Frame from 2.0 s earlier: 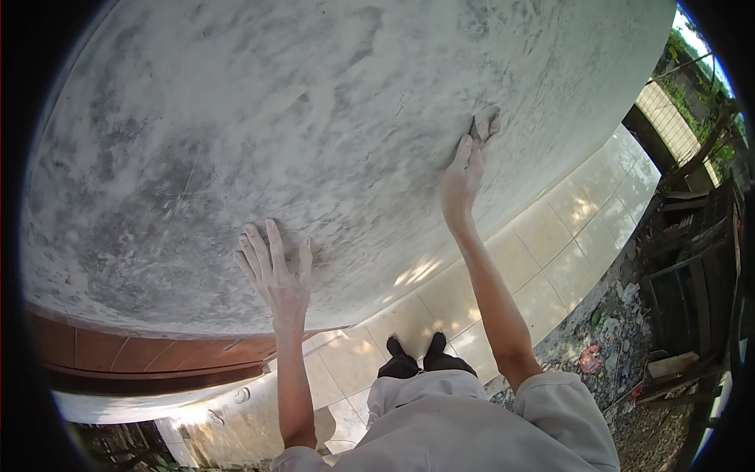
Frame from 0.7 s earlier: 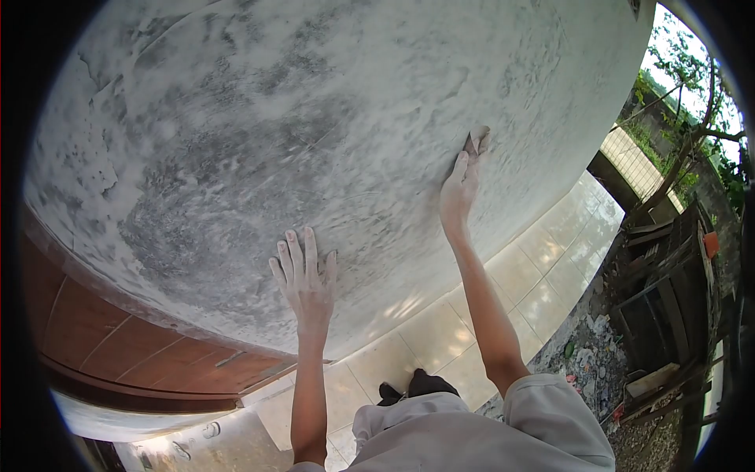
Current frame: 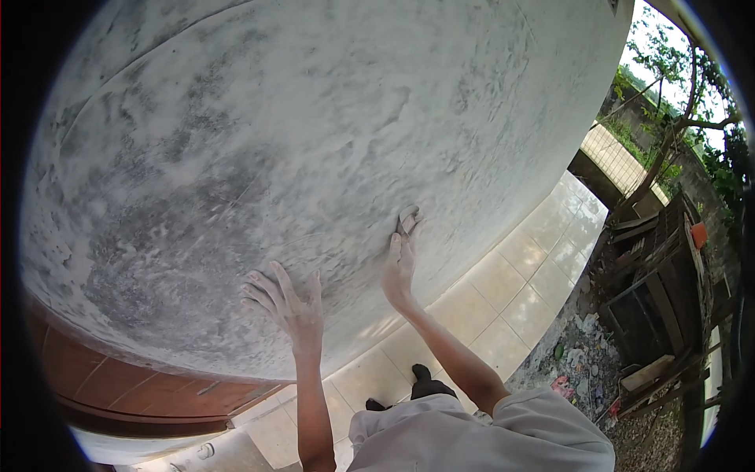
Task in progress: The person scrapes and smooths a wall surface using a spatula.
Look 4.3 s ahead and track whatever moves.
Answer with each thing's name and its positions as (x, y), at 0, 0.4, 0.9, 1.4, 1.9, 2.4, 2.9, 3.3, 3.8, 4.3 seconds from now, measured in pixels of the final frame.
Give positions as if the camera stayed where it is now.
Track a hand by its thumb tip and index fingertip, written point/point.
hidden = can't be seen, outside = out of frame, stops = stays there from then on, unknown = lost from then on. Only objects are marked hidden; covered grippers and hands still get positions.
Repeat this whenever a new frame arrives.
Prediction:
folded dusty sandpaper: (408, 222) (428, 209) (454, 197) (490, 171) (489, 168) (488, 161) (467, 171) (458, 142) (413, 190) (400, 145)
left hand: (315, 275)/(273, 260) (338, 263)/(293, 252) unknown
right hand: (405, 228)/(415, 212) (426, 214)/(435, 201) (449, 205)/(455, 193) (484, 177)/(489, 168) (482, 174)/(490, 165) (477, 171)/(483, 158) (453, 184)/(461, 161) (433, 174)/(440, 147) (399, 206)/(405, 174) (385, 161)/(397, 129)

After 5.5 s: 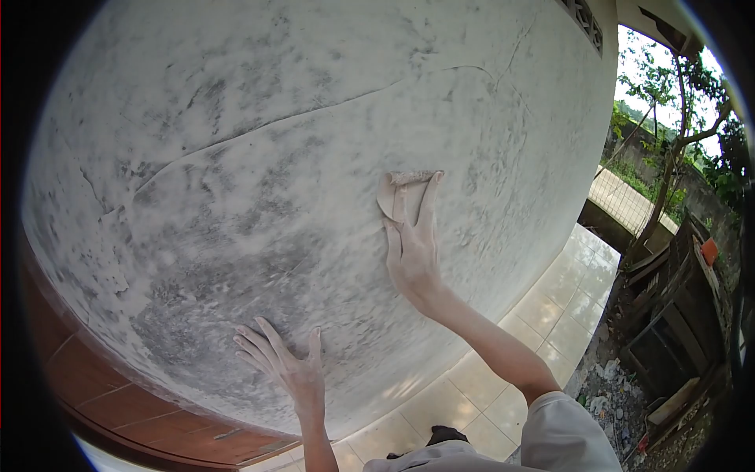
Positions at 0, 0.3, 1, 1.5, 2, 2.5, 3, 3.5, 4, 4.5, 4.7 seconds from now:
folded dusty sandpaper: (407, 194) (478, 72) (390, 75) (470, 40) (516, 47) (496, 51) (483, 67) (431, 127) (434, 69) (455, 46) (468, 43)
right hand: (391, 215)/(399, 181) (453, 98)/(462, 77) (383, 127)/(373, 84) (460, 68)/(467, 35) (489, 66)/(499, 42) (480, 76)/(490, 49) (490, 90)/(497, 64) (441, 161)/(433, 129) (446, 98)/(446, 64) (456, 81)/(453, 50) (449, 72)/(452, 51)

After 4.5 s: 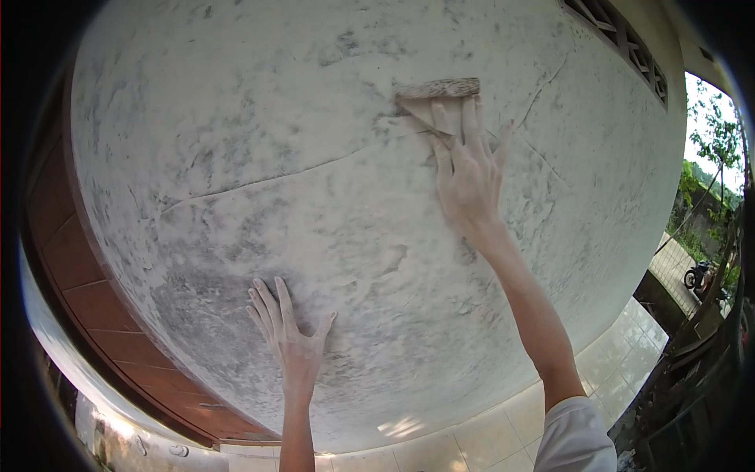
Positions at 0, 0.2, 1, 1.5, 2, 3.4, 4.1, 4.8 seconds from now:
folded dusty sandpaper: (436, 101) (452, 97) (489, 96) (404, 116) (341, 154) (400, 93) (470, 19) (545, 26)
right hand: (435, 142)/(436, 106) (425, 133)/(438, 107) (459, 121)/(477, 101) (382, 156)/(401, 122) (354, 179)/(360, 140) (399, 131)/(404, 97) (455, 51)/(469, 33) (509, 49)/(513, 30)

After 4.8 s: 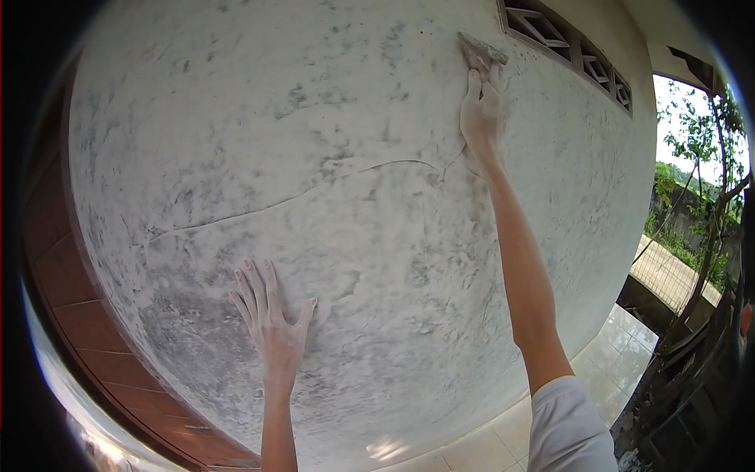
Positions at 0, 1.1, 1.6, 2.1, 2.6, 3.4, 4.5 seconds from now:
folded dusty sandpaper: (481, 55) (380, 156) (422, 98) (439, 118) (397, 222) (375, 259) (388, 369)
left hand: (307, 304)/(264, 259) (339, 296)/(295, 255) (323, 310)/(279, 273) (302, 325)/(255, 291) unknown
right hand: (447, 83)/(452, 64) (407, 171)/(399, 141) (432, 129)/(431, 103) (404, 162)/(407, 130) (359, 262)/(362, 236) (328, 337)/(334, 314) (382, 372)/(397, 362)

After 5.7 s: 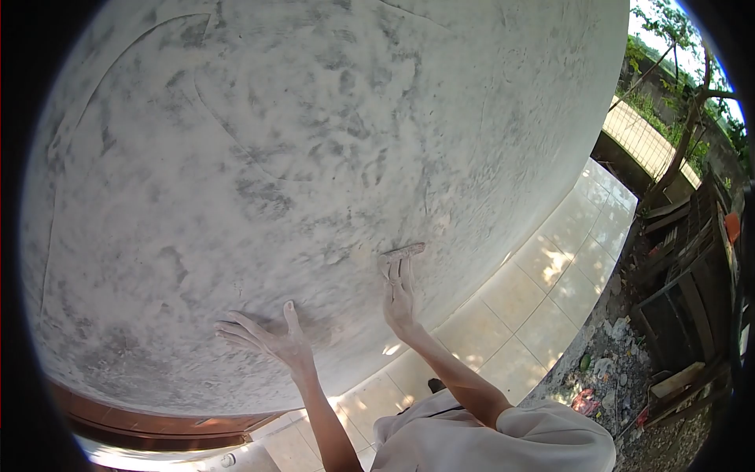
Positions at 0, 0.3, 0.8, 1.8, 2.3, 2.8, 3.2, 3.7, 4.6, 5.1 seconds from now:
folded dusty sandpaper: (401, 257) (417, 223) (402, 246) (394, 259) (415, 227) (448, 194) (450, 218) (468, 219) (485, 213) (495, 194)
right hand: (391, 271)/(399, 249) (398, 246)/(409, 220) (389, 264)/(400, 240) (385, 283)/(391, 261) (402, 253)/(407, 229) (435, 213)/(437, 198) (437, 234)/(446, 217) (452, 229)/(444, 227) (470, 222)/(472, 218) (482, 201)/(485, 195)

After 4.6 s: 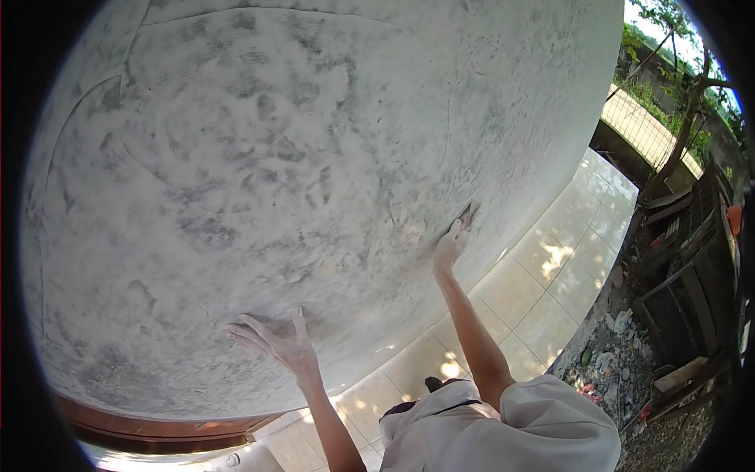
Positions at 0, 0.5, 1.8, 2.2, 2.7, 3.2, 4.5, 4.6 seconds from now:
folded dusty sandpaper: (467, 216) (477, 195) (453, 121) (338, 185) (282, 194) (230, 259) (219, 351) (170, 318)
right hand: (451, 226)/(455, 220) (463, 204)/(468, 196) (414, 176)/(426, 153) (321, 225)/(326, 190) (261, 264)/(260, 227) (228, 294)/(222, 262) (229, 366)/(215, 352) (183, 349)/(167, 331)

